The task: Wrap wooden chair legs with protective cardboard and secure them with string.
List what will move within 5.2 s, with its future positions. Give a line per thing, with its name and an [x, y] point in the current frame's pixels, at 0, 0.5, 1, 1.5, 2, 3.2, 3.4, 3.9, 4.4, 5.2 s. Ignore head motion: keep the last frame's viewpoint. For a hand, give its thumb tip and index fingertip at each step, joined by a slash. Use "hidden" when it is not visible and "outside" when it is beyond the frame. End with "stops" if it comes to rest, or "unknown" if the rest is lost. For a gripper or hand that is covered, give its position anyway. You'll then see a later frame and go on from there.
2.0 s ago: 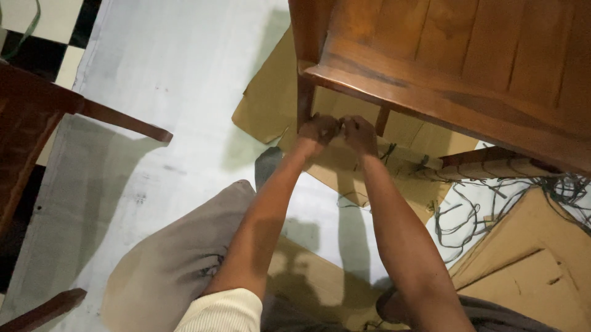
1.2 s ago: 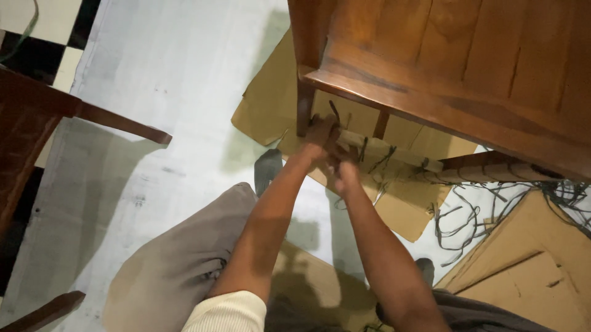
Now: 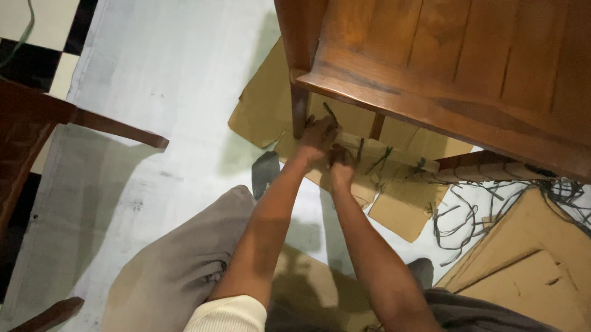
dark green string piece: [335, 129] [336, 141] [336, 140] [342, 137] [338, 139] [332, 137] [333, 139] [333, 140] [331, 133] [337, 132]
left hand: [335, 130]/[335, 127] [339, 135]/[338, 132] [337, 139]/[340, 135] [335, 138]/[338, 131] [333, 135]/[337, 130] [328, 120]/[326, 119] [326, 118]/[322, 117] [327, 118]/[324, 119] [329, 123]/[329, 122] [330, 136]/[332, 125]
right hand: [339, 150]/[333, 145] [336, 161]/[341, 158] [335, 153]/[343, 141] [348, 135]/[361, 132] [340, 143]/[342, 138] [339, 150]/[342, 148] [336, 152]/[342, 152] [339, 159]/[335, 158] [331, 138]/[335, 136] [340, 134]/[343, 134]

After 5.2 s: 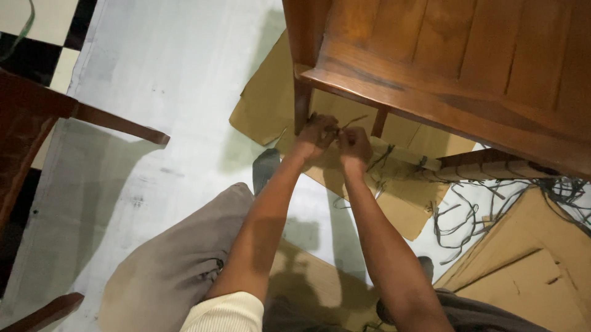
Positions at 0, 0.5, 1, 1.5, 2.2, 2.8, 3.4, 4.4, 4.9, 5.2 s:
dark green string piece: [340, 130] [338, 132] [335, 128] [337, 130] [339, 131] [338, 131] [336, 134] [339, 148] [353, 165] [359, 176]
right hand: [342, 131]/[346, 132] [339, 134]/[342, 132] [337, 134]/[340, 131] [338, 137]/[338, 133] [339, 137]/[340, 134] [338, 138]/[341, 133] [341, 158]/[346, 148] [335, 162]/[332, 164] [348, 185]/[347, 185] [364, 185]/[360, 184]

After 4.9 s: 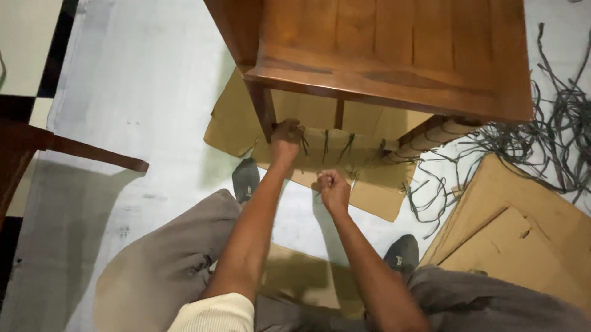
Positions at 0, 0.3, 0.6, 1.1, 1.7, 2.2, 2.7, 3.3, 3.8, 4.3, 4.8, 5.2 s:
brown wooden chair with slatted seat: [374, 53] [374, 53] [374, 53] [374, 53] [361, 31] [351, 33] [341, 8] [356, 18] [365, 27] [371, 30] [370, 29] [372, 35]
dark green string piece: [304, 142] [308, 149] [308, 149] [308, 149] [301, 128] [295, 122] [292, 94] [304, 104] [317, 123] [323, 127] [344, 131] [365, 134]
left hand: [300, 128]/[297, 121] [303, 138]/[302, 132] [312, 139]/[308, 136] [262, 43]/[239, 40] [228, 22]/[243, 24] [203, 35]/[215, 26] [182, 5]/outside [204, 26]/[215, 15] [240, 64]/[251, 56] [267, 74]/[271, 67] [307, 98]/[298, 85] [335, 115]/[330, 103]
right hand: [322, 175]/[321, 176] [333, 171]/[331, 171] [334, 171]/[333, 171] [403, 101]/[403, 100] [482, 77]/[514, 60] [492, 92]/[530, 74] [483, 41]/[520, 22] [511, 43]/[544, 24] [528, 39]/[567, 10] [465, 51]/[520, 45] [493, 39]/[542, 18] [523, 26]/[566, 7]

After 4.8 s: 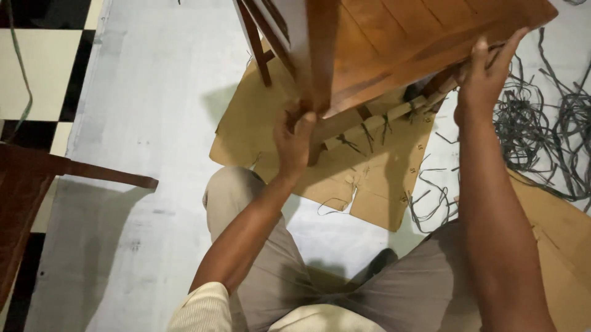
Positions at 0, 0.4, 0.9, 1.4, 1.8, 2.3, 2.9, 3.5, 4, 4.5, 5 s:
brown wooden chair with slatted seat: [365, 51] [367, 56] [361, 73] [359, 77] stops
dark green string piece: [347, 143] [368, 145] [370, 149] [373, 145] stops
folded brown cardboard strip: hidden hidden hidden [506, 310] [506, 310] outside [516, 256] [412, 166] [384, 169] [345, 157] [341, 145]
left hand: [310, 115]/[302, 103] [337, 129]/[331, 119] [354, 167]/[335, 150] [391, 204]/[384, 188] [394, 241]/[397, 228] [397, 244]/[400, 231] [402, 218]/[404, 209] [388, 180]/[389, 175] [361, 201]/[359, 174] [343, 176]/[327, 160] [339, 162]/[323, 139]
right hand: [481, 53]/[527, 32] [510, 40]/[550, 20] [430, 126]/[418, 130] [388, 208]/[392, 205] [395, 230]/[399, 227] [472, 285]/[487, 299] [451, 233]/[450, 230] [346, 215]/[343, 209] [375, 193]/[379, 174] [341, 178]/[342, 159] [335, 161]/[351, 141]

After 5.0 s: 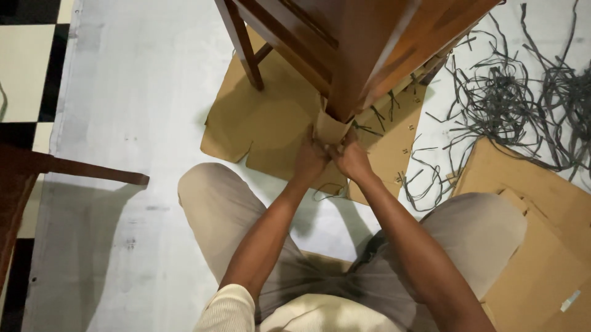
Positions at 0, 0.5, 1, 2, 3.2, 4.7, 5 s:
folded brown cardboard strip: [332, 129] [331, 131] [331, 134] [324, 126] [333, 131] [341, 119] [342, 118]
dark green string piece: hidden hidden hidden [409, 180] [383, 148] [353, 126] [320, 102]
left hand: [331, 147]/[314, 124] [333, 145]/[323, 123] [339, 152]/[330, 130] [363, 202]/[360, 185] [336, 140]/[323, 132] [343, 122]/[331, 100] [327, 109]/[330, 96]
right hand: [327, 146]/[342, 124] [325, 144]/[341, 130] [332, 155]/[351, 133] [404, 199]/[405, 199] [387, 154]/[388, 160] [333, 123]/[342, 106] [335, 125]/[341, 105]

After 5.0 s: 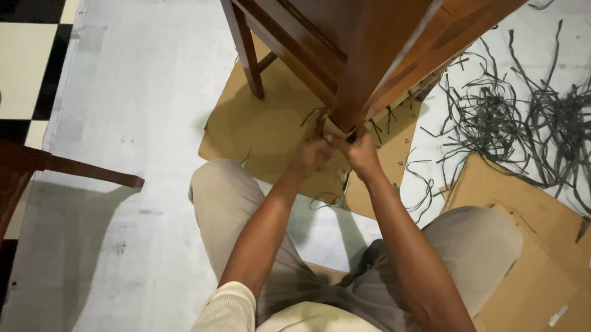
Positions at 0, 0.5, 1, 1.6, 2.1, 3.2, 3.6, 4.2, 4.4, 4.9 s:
dark green string piece: [315, 113] [300, 121] [332, 138] [332, 155] [333, 155] [341, 155] [334, 157] [332, 150] stops
left hand: [322, 121]/[325, 108] [315, 119]/[326, 119] [318, 128]/[323, 131] [329, 158]/[331, 157] [339, 173]/[338, 164] [332, 172]/[331, 167] [330, 165]/[329, 161] [322, 151]/[326, 149] [325, 153]/[328, 151] [330, 159]/[327, 152]
right hand: [330, 137]/[336, 117] [325, 135]/[334, 115] [338, 141]/[347, 134] [342, 150]/[341, 158] [339, 151]/[338, 154] [347, 158]/[346, 158] [346, 163]/[341, 154] [339, 156]/[341, 153] [344, 154]/[343, 151] [341, 162]/[339, 154]

